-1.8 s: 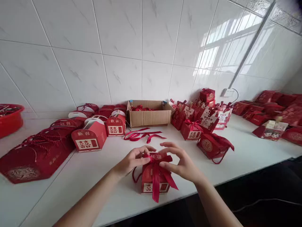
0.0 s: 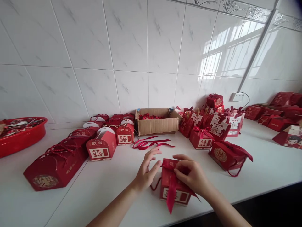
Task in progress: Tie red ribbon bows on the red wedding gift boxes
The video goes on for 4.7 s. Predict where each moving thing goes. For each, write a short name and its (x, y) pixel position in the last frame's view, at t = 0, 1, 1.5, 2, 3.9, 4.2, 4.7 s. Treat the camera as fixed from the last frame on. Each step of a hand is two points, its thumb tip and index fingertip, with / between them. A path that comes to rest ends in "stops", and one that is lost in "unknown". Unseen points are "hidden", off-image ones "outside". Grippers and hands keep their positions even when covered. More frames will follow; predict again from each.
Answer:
red gift box with double-happiness label and ribbon bow: (176, 185) (221, 152) stops
dark red gift box with gold emblem: (50, 170) (50, 170) (93, 173) (126, 174) (124, 143) stops
dark red gift box with gold emblem and cord handle: (71, 151) (71, 151) (71, 151) (71, 151) hidden (112, 167) (115, 161)
red gift box with white-lined rounded flaps: (83, 137) (83, 137) (83, 137) (83, 137) hidden (85, 174) (89, 170)
left hand: (159, 161)/(162, 156) (76, 171)/(45, 164) unknown
right hand: (175, 170)/(175, 174) (199, 177)/(194, 170) (201, 176)/(196, 171) (202, 175)/(198, 171) (205, 175)/(199, 172) stops

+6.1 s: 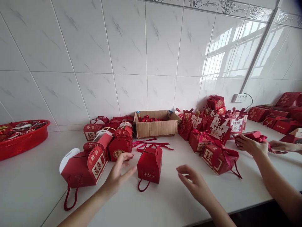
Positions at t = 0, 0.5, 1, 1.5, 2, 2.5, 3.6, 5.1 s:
dark red gift box with gold emblem and cord handle: (150, 165) (149, 163) (149, 161) (150, 161) (153, 152) (154, 157) (153, 159) (151, 158)
red satin ribbon: (158, 146) (162, 143) (167, 141) (172, 138) (176, 139) (176, 155) (173, 159) (172, 127)
left hand: (133, 167)/(134, 158) (142, 173)/(139, 148) (146, 169)/(140, 149) (146, 171)/(138, 148) (143, 134)/(145, 128) (149, 153)/(151, 151) (153, 149)/(152, 153) (139, 152)/(133, 154)

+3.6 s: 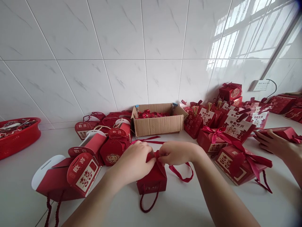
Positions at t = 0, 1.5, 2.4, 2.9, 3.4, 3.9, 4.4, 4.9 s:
red satin ribbon: (182, 177) (188, 149) (157, 175) (161, 172) (160, 172) (162, 171) (163, 168) (164, 171)
left hand: (153, 158)/(152, 162) (134, 162)/(125, 167) (131, 158)/(125, 157) (134, 160)/(125, 162) (134, 159)/(126, 162) (136, 160)/(128, 165) (137, 156)/(132, 161) (141, 159)/(136, 166)
right hand: (163, 161)/(170, 164) (242, 105)/(239, 117) (148, 150)/(160, 154) (147, 152)/(152, 155) (147, 152)/(153, 156) (146, 153)/(151, 157) (150, 154)/(146, 162) (145, 156)/(144, 164)

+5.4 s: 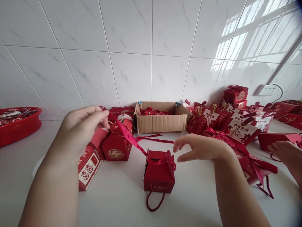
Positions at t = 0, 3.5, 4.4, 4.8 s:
red satin ribbon: (142, 149) (159, 156) (162, 156) (159, 156)
left hand: (104, 113)/(103, 122) (134, 163)/(138, 149) (131, 158)/(136, 151) (112, 155)/(119, 152)
right hand: (178, 161)/(174, 155) (195, 121)/(192, 128) (197, 118)/(193, 116) (191, 121)/(193, 113)

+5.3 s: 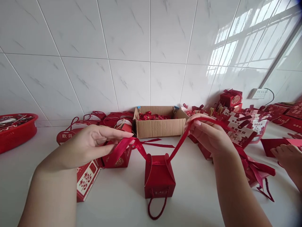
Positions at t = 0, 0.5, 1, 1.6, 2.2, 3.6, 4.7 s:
dark red gift box with gold emblem and cord handle: (159, 177) (159, 177) (159, 177) (159, 177) (159, 177) (159, 177) (163, 186)
red satin ribbon: (159, 161) (157, 163) (160, 165) (161, 165) (163, 166) (162, 168) (162, 170)
left hand: (120, 148)/(129, 137) (131, 125)/(128, 130) (134, 124)/(138, 127) (138, 121)/(135, 120) (141, 117)/(138, 116) (134, 112)/(130, 112) (142, 113)/(136, 115)
right hand: (194, 121)/(192, 124) (195, 115)/(192, 119) (191, 117)/(190, 118) (189, 118)/(188, 121) (189, 117)/(188, 121) (201, 112)/(200, 114) (199, 113)/(197, 118)

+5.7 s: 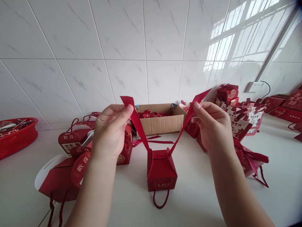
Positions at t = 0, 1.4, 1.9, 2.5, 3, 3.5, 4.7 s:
red satin ribbon: (160, 156) (159, 132) (160, 133) (157, 138) (155, 137) (162, 140) (163, 159)
left hand: (132, 108)/(127, 109) (165, 129)/(153, 128) (160, 133)/(159, 128) (160, 131)/(159, 129) (157, 122)/(161, 131) (142, 139)/(142, 137) (124, 172)/(119, 182)
right hand: (195, 105)/(195, 109) (162, 130)/(155, 127) (164, 127)/(163, 135) (163, 137)/(156, 141) (162, 136)/(155, 138) (189, 141)/(183, 139) (208, 168)/(214, 176)

